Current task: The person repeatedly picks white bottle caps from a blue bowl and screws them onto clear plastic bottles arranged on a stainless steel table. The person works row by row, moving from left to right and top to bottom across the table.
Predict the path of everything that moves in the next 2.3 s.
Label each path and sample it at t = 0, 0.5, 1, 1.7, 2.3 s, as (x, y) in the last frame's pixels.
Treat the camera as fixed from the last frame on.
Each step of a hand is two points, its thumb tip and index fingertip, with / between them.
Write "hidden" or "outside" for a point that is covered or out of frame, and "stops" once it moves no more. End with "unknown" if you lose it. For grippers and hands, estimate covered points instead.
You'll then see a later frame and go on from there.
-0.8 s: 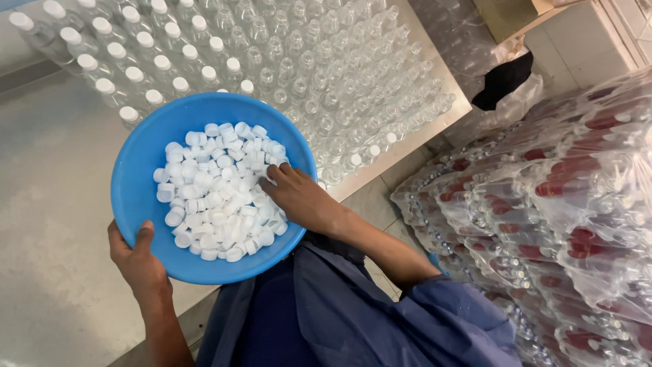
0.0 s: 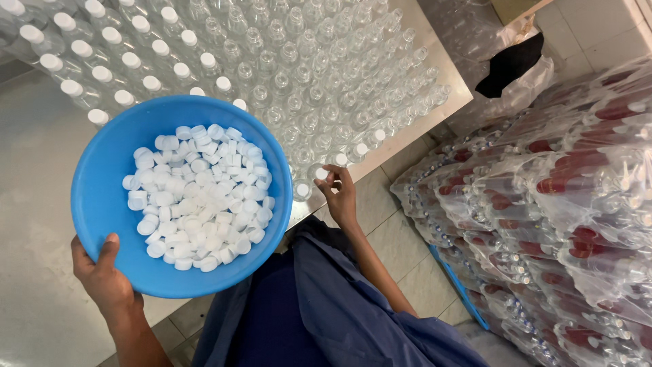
right hand: (317, 179)/(323, 169) (321, 170)/(319, 166) (317, 171)/(311, 167) (277, 190)/(284, 172) (236, 225)/(222, 227)

